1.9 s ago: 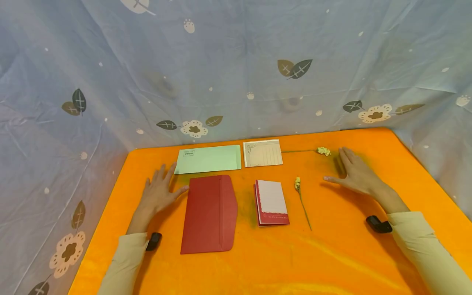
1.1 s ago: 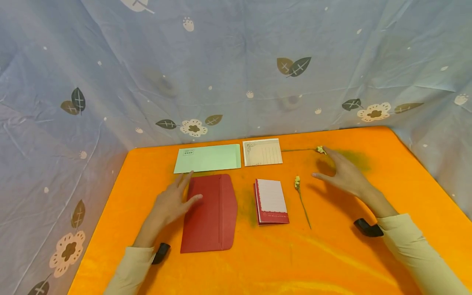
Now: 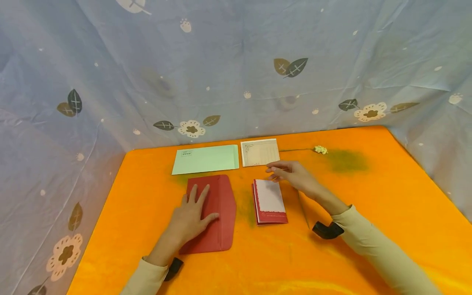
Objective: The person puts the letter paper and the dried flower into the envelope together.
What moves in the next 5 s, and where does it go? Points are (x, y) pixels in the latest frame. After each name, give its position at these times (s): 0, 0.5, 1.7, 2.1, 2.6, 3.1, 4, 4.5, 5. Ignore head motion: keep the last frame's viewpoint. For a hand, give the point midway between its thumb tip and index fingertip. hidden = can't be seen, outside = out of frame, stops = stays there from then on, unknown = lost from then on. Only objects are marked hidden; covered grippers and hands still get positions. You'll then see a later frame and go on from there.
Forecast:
left hand: (214, 200) (222, 204) (228, 199) (227, 201) (227, 204) (227, 208) stops
right hand: (271, 169) (237, 185) (223, 195) (223, 198) (224, 201) (224, 202) (256, 184) (272, 186) (274, 191)

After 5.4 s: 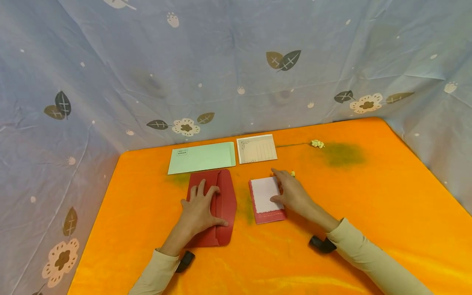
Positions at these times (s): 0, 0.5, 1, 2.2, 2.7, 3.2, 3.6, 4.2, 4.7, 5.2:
red and white letter paper: (267, 200) (263, 202) (246, 192) (228, 196) (222, 196) (219, 196) (218, 195) (217, 196) hidden hidden
right hand: (273, 184) (273, 193) (259, 186) (238, 191) (233, 190) (231, 190) (229, 188) (223, 187) (221, 187) (239, 186)

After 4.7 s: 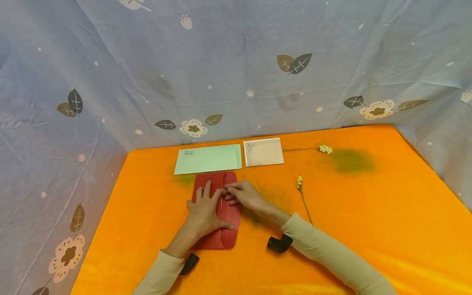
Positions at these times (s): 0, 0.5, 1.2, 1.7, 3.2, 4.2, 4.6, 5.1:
yellow dried flower: (303, 198) (303, 198) (303, 198) (305, 195) (238, 185) (232, 187) (229, 191) (227, 197)
right hand: (227, 189) (245, 188) (305, 187) (302, 197) (240, 177) (232, 183) (228, 187) (225, 194)

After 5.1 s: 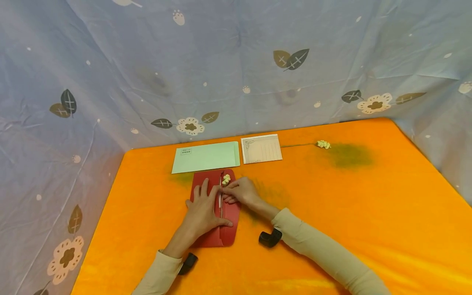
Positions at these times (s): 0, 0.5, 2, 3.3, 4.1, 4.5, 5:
left hand: (228, 206) (228, 206) (228, 207) (230, 206) (230, 155) (234, 156) (234, 157)
right hand: (223, 192) (220, 194) (221, 198) (236, 186) (241, 149) (239, 152) (236, 156)

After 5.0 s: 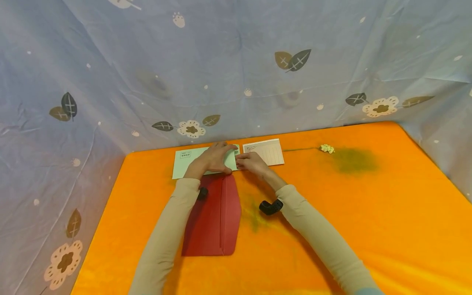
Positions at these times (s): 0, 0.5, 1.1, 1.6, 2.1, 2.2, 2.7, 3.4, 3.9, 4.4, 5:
cream lined letter paper: (263, 153) (263, 153) (263, 153) (264, 153) (261, 151) (260, 152) (264, 149) (257, 154) (256, 157) (252, 156) (245, 157)
right hand: (237, 159) (240, 157) (276, 142) (282, 147) (280, 145) (280, 145) (282, 142) (277, 149) (275, 151) (271, 150) (264, 149)

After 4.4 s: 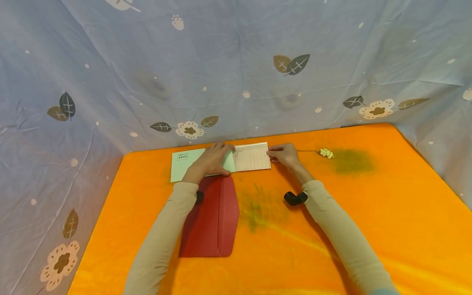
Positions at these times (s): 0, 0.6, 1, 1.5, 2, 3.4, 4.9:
cream lined letter paper: (250, 157) (243, 158) (240, 158) (240, 158) (238, 157) (237, 159) hidden
right hand: (269, 151) (261, 151) (259, 151) (266, 146) (259, 147) (243, 151) (259, 148)

